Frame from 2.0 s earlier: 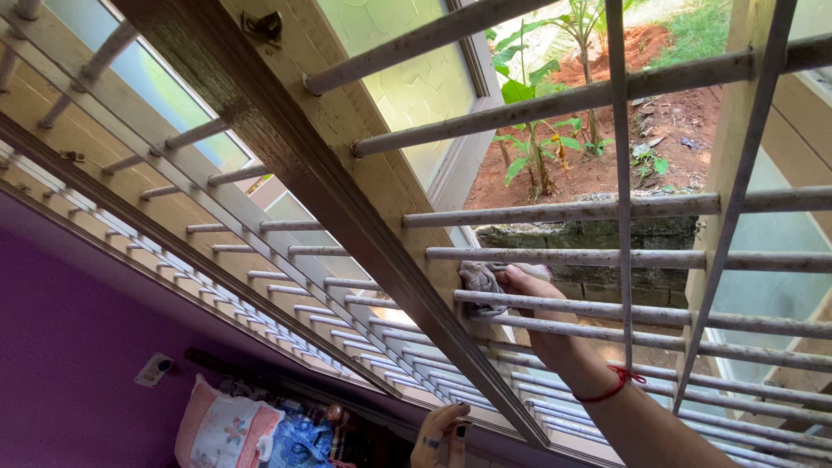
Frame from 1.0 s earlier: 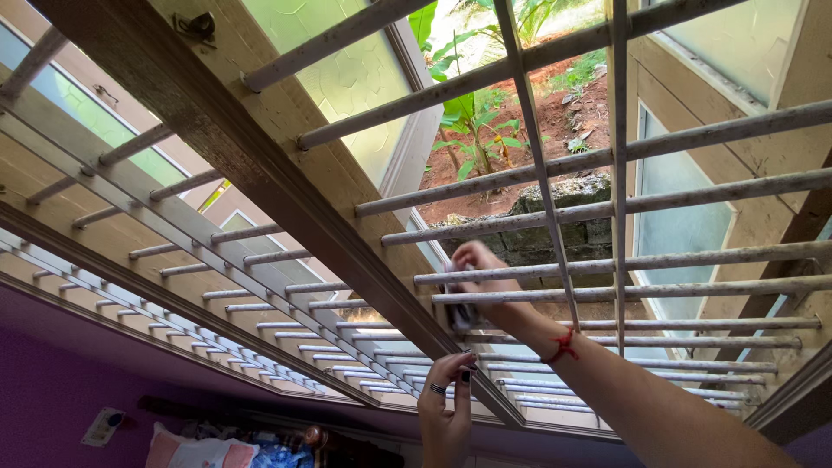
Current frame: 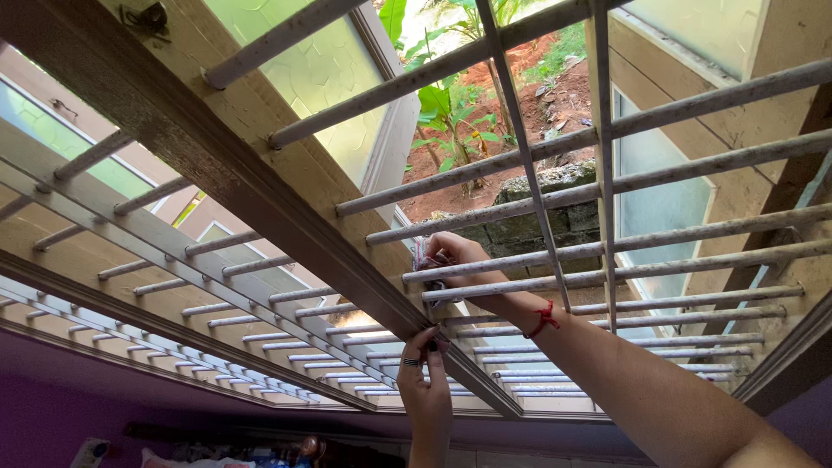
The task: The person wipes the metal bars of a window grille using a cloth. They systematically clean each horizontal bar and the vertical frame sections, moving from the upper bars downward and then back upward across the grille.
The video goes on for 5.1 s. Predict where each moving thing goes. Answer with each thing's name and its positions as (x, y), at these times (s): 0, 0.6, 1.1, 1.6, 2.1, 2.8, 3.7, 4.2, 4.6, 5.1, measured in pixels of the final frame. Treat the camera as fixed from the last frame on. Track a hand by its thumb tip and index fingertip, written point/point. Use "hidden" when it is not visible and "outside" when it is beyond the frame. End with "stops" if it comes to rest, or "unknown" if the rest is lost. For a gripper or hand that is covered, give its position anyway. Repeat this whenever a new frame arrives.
grey cleaning cloth: (434, 273) (448, 306) (415, 321) (457, 374) (434, 318) (463, 301) (505, 289) (477, 265) (383, 284) (478, 248)
left hand: (435, 352)/(439, 332) (432, 348)/(437, 335) (426, 352)/(416, 327) (478, 372)/(457, 352) (451, 363)/(446, 347) (462, 348)/(463, 313) (511, 312)/(530, 285) (466, 316)/(487, 279) (401, 307)/(417, 269) (482, 286)/(505, 256)
right hand: (420, 273)/(425, 265) (471, 333)/(465, 326) (415, 315)/(418, 266) (474, 363)/(444, 337) (449, 312)/(411, 286) (473, 307)/(454, 266) (527, 341)/(505, 301) (511, 309)/(490, 265) (390, 299)/(360, 259) (477, 290)/(465, 238)

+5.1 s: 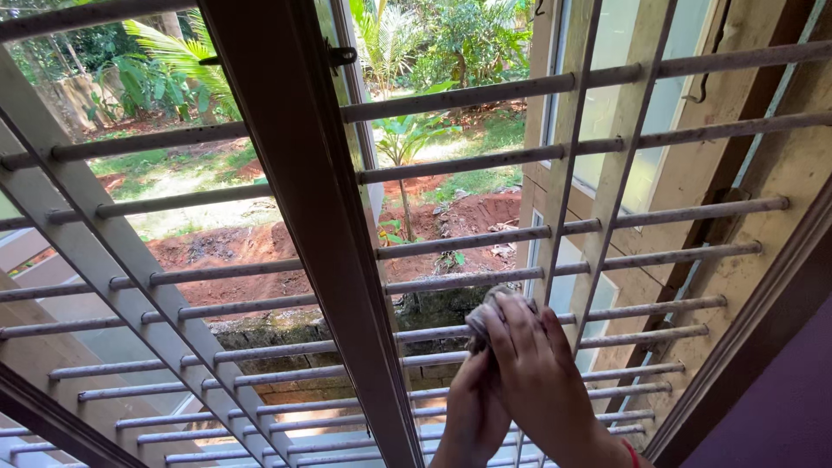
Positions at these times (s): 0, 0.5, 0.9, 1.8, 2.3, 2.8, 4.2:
grey cleaning cloth: (489, 316) (501, 357) (440, 278) (389, 272) (578, 303) (570, 213) (623, 151)
left hand: (484, 353)/(501, 327) (486, 387)/(494, 350) (399, 347)/(409, 307) (433, 352)/(404, 312) (521, 291)/(511, 254) (591, 267)/(579, 215) (732, 192)/(607, 137)
right hand: (495, 351)/(490, 304) (514, 386)/(504, 340) (408, 312)/(403, 264) (414, 291)/(386, 233) (578, 313)/(609, 261) (581, 256)/(583, 189) (564, 194)/(692, 74)

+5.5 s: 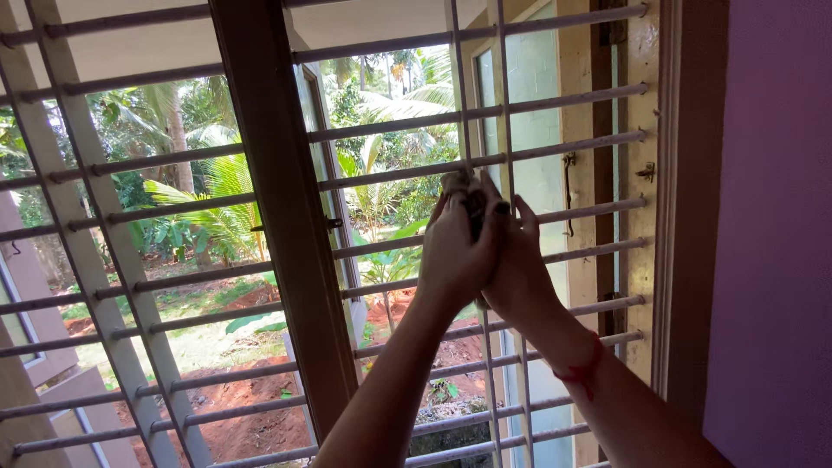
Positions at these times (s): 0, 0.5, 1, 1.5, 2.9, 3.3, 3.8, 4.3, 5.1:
grey cleaning cloth: (469, 198) (570, 223) (502, 144) (511, 69) (467, 160) (461, 172) (498, 183) (520, 238) (531, 263)
left hand: (501, 204)/(484, 217) (482, 169)/(484, 157) (524, 22)/(538, 73) (559, 49)/(531, 110) (456, 90)/(439, 43) (445, 109)/(429, 84) (468, 149)/(459, 113) (471, 135)/(468, 120) (486, 189)/(483, 160)
right hand: (465, 249)/(461, 211) (665, 206)/(646, 198) (541, 40)/(540, 35) (515, 76)/(515, 99) (477, 37)/(474, 41) (459, 89)/(469, 29) (493, 63)/(481, 28) (548, 127)/(568, 62) (527, 187)/(520, 128)

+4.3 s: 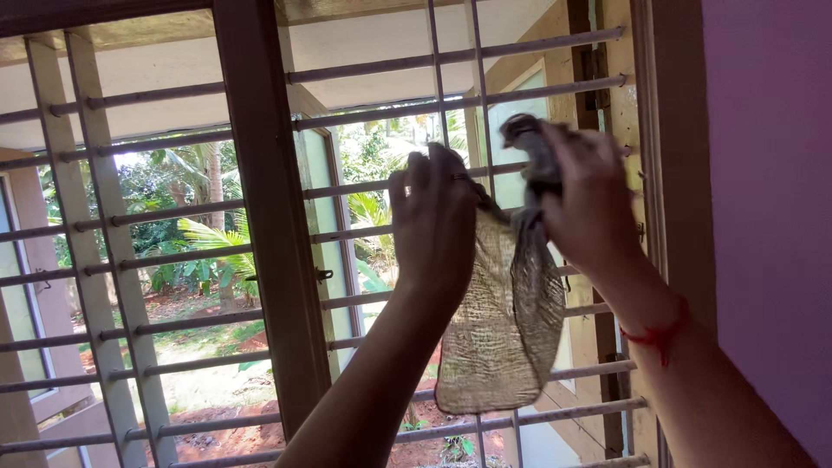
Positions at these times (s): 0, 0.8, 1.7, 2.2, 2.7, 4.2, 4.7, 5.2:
grey cleaning cloth: (503, 292) (516, 318) (495, 332) (503, 323) (507, 360) (492, 323) (465, 364) (477, 350)
left hand: (455, 193)/(452, 179) (474, 242)/(470, 214) (473, 251)/(486, 256) (527, 252)/(499, 257) (522, 252)/(501, 268) (439, 372)/(437, 354) (444, 373)/(438, 368) (453, 375)/(447, 365)
right hand: (529, 186)/(545, 128) (512, 242)/(504, 186) (516, 284)/(507, 235) (498, 262)/(500, 225) (487, 245)/(479, 217) (516, 293)/(529, 275) (491, 280)/(497, 276) (492, 297)/(475, 268)

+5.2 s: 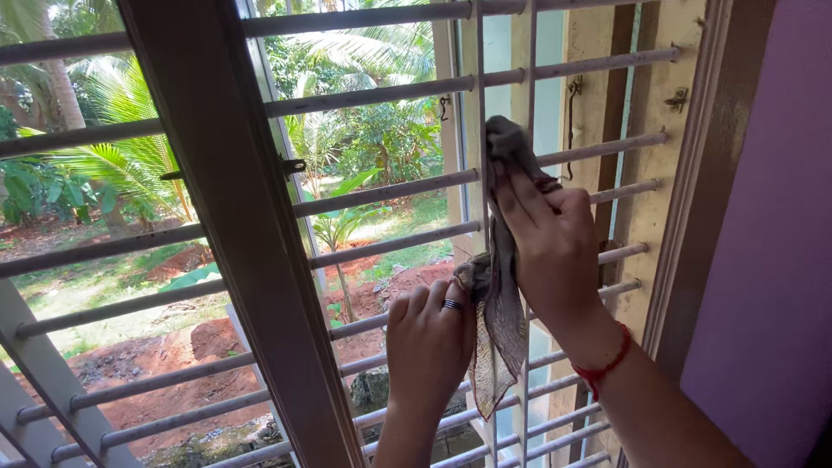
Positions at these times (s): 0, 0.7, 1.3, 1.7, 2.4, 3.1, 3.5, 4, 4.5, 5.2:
grey cleaning cloth: (499, 273) (529, 247) (563, 251) (587, 287) (567, 260) (604, 241) (626, 267) (649, 254) (522, 223) (596, 246)
left hand: (468, 303)/(458, 293) (529, 248)/(532, 228) (604, 204)/(540, 182) (618, 233)/(546, 190) (576, 225)/(529, 177) (530, 174)/(508, 125) (492, 157)/(469, 135) (493, 159)/(468, 131) (490, 157)/(469, 128) (503, 158)/(481, 123)
right hand: (517, 208)/(498, 173) (553, 219)/(538, 200) (546, 233)/(541, 197) (559, 227)/(554, 189) (563, 234)/(556, 202) (561, 178)/(578, 131) (604, 163)/(601, 136) (646, 154)/(640, 120) (546, 248)/(531, 207) (588, 289)/(591, 245)

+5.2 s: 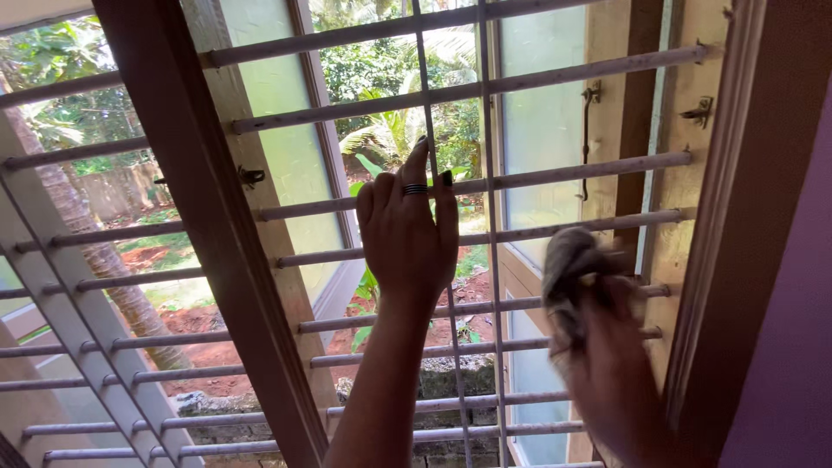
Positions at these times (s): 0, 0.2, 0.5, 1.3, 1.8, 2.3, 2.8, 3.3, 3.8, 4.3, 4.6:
grey cleaning cloth: (575, 279) (474, 309) (474, 324) (527, 281) (532, 286) (510, 306) (460, 218) (464, 257) (454, 283) (445, 272) (449, 314)
left hand: (443, 179)/(423, 143) (444, 176)/(424, 141) (446, 214)/(422, 167) (532, 340)/(505, 287) (475, 283)/(507, 267) (456, 353)/(483, 317) (404, 280)/(459, 270) (433, 292)/(456, 273) (474, 354)/(447, 306) (444, 394)/(429, 352) (437, 401)/(427, 355)
right hand: (557, 327)/(570, 279) (476, 285)/(484, 278) (485, 304)/(498, 282) (540, 320)/(518, 278) (521, 334)/(501, 284) (494, 392)/(490, 334) (441, 269)/(442, 257) (438, 325)/(450, 267) (455, 352)/(448, 295) (450, 295)/(449, 267) (459, 363)/(455, 334)

